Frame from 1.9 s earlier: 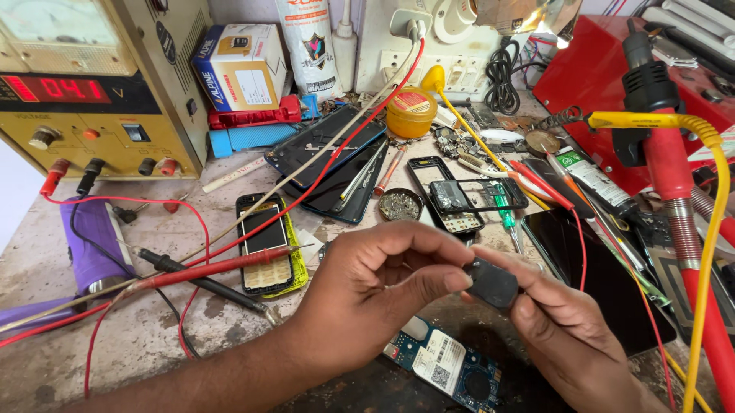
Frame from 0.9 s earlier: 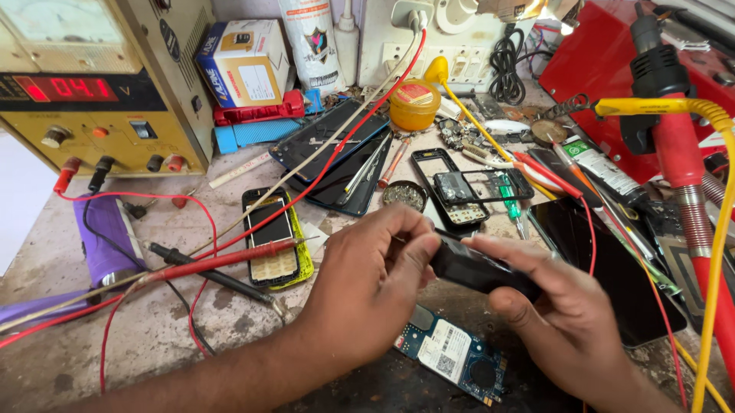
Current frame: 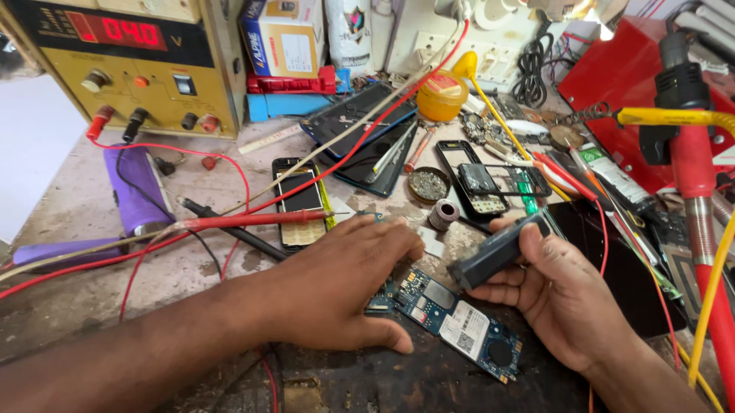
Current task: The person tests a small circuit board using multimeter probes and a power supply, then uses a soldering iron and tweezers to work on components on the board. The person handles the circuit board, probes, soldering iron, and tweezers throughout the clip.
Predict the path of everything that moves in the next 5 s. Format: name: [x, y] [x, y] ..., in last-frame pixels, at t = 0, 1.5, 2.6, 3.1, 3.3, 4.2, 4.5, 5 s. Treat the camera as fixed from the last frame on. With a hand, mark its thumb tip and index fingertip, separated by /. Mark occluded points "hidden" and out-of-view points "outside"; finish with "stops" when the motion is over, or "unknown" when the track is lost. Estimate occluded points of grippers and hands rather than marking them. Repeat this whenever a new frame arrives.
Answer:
black rectangular Sigma device: [497, 252] [482, 253] [527, 230] [518, 237] [521, 239] [513, 241] [524, 247] [523, 249]
left hand: [413, 349]/[423, 257] [415, 330]/[417, 246] [413, 335]/[416, 246] [410, 338]/[425, 239] [408, 335]/[419, 228] [407, 325]/[428, 222] stops
right hand: [536, 226]/[493, 227] [506, 233]/[478, 228] [572, 202]/[518, 206] [562, 209]/[512, 212] [563, 214]/[512, 215] [548, 212]/[505, 214] [570, 217]/[519, 216] [566, 217]/[517, 215]

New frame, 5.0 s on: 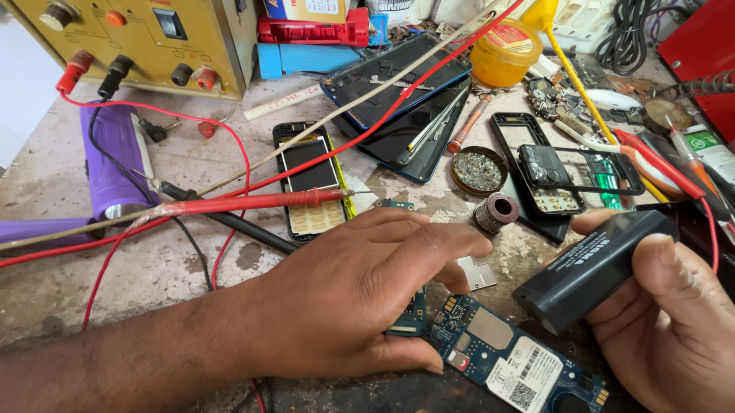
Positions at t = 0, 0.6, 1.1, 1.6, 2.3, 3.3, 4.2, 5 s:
black rectangular Sigma device: [595, 270] [584, 274] [559, 280] [553, 281] [542, 279] stops
left hand: [436, 376]/[482, 244] [433, 377]/[470, 240] stops
right hand: [669, 239]/[588, 224] [648, 242]/[579, 231] [614, 262]/[557, 237] [596, 262]/[550, 240] [576, 263]/[536, 236] stops

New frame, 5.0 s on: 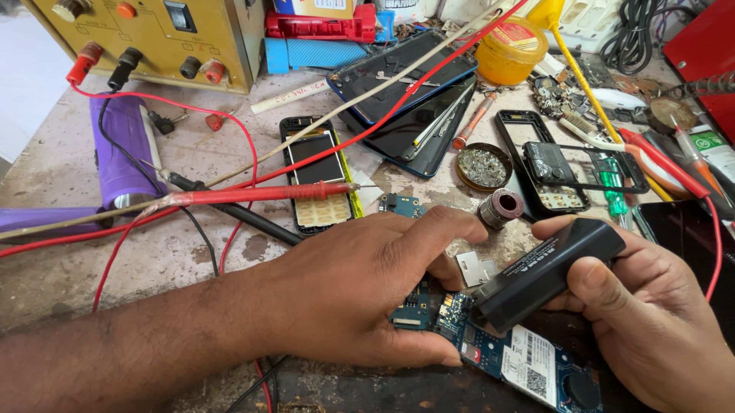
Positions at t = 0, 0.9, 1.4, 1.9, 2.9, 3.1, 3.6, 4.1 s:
black rectangular Sigma device: [547, 275] [546, 276] [546, 275] [545, 275] [546, 276] [546, 277] [547, 276] [697, 174]
left hand: [445, 367]/[473, 232] [442, 367]/[473, 235] [443, 371]/[474, 236] [445, 368]/[472, 233] [441, 371]/[473, 234] [444, 372]/[475, 235] [443, 366]/[477, 233] [438, 362]/[480, 253]
right hand: [581, 260]/[539, 232] [578, 263]/[537, 230] [577, 259]/[536, 234] [578, 260]/[534, 236] [568, 269]/[545, 236] [567, 269]/[543, 237] [570, 270]/[548, 237] [715, 187]/outside

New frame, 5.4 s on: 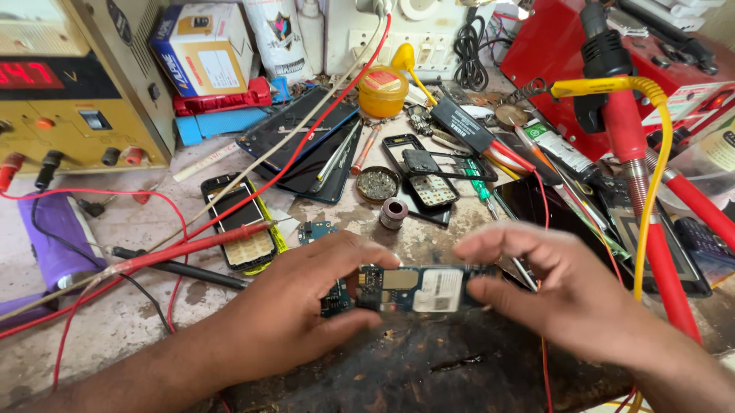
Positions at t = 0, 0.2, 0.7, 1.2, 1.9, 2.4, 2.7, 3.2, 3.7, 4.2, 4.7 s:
blue circuit board with white label: [427, 289] [434, 263] [390, 245] [416, 243] [369, 251] [375, 251] stops
yellow soldering iron: [562, 88] [562, 88] [562, 88] [553, 91] [456, 162] [605, 249] [607, 341] [613, 342] [605, 355] [592, 352] [590, 351]
left hand: [378, 329]/[395, 260] [402, 297]/[397, 236] [396, 218]/[415, 211] [419, 267]/[417, 210] [374, 284]/[364, 222] [371, 281]/[381, 222] stops
right hand: [473, 292]/[457, 261] [462, 232]/[454, 196] [490, 146]/[495, 117] [555, 85]/[567, 70] [443, 128]/[443, 131] [592, 193]/[573, 199] [599, 286]/[579, 287] [600, 296]/[582, 301] [598, 297]/[579, 306] [598, 299]/[577, 311] [609, 300]/[586, 316]

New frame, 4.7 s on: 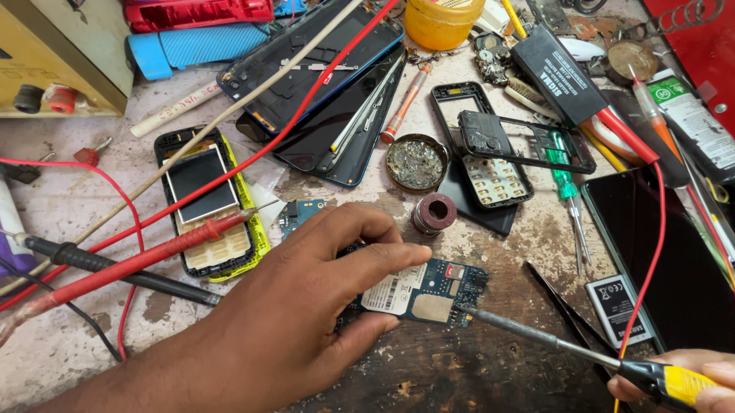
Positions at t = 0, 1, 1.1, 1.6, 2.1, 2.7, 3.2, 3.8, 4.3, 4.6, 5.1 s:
blue circuit board with white label: [408, 288] [399, 291] [399, 291] [399, 293] [399, 293] [399, 293] [425, 309] [423, 305] [426, 308] [422, 318] [421, 323]
yellow soldering iron: [643, 375] [644, 355] [644, 355] [640, 350] [637, 348] [635, 338] [615, 344] [670, 369] [689, 362] [705, 348] [720, 279]
left hand: [386, 331]/[422, 257] [389, 330]/[397, 241] [389, 330]/[396, 245] [387, 330]/[395, 247] [387, 330]/[394, 248] [390, 332]/[392, 250] [402, 344]/[404, 258] [406, 342]/[412, 261] [411, 353]/[416, 267] [412, 370]/[415, 276] [404, 365]/[425, 288]
right hand: [724, 370]/[673, 372] [715, 347]/[696, 344] [712, 348]/[699, 345] [712, 351]/[702, 353] [709, 351]/[699, 346] [702, 336]/[687, 329] [690, 334]/[667, 333] [721, 354]/[684, 369] outside/[693, 355] outside/[720, 353] outside/[728, 289]

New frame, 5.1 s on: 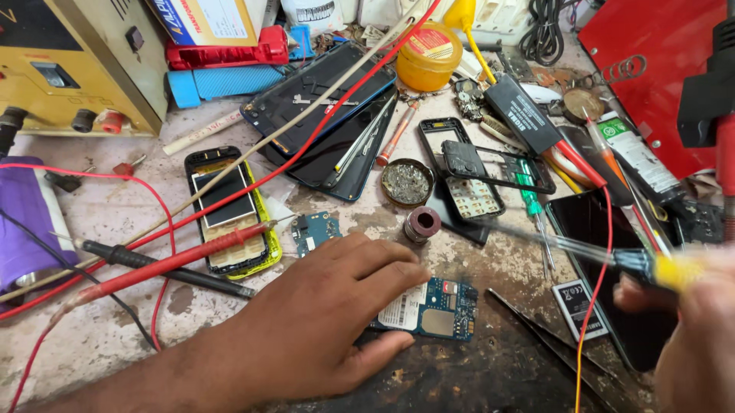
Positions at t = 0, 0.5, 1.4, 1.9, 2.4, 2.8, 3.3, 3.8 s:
yellow soldering iron: [649, 267] [518, 178] [616, 362] [617, 365] [619, 352] [614, 343] [609, 334] [601, 329]
left hand: [401, 343]/[419, 277] [393, 339]/[415, 262] [405, 346]/[412, 267] [404, 346]/[411, 266] [405, 360]/[406, 269] [409, 356]/[400, 278] stops
right hand: [702, 271]/[661, 280] [515, 172]/[535, 158] [676, 353]/[621, 369] [674, 346]/[622, 365] [672, 329]/[631, 351] [668, 324]/[631, 340] [661, 310]/[634, 327] [659, 311]/[637, 326]

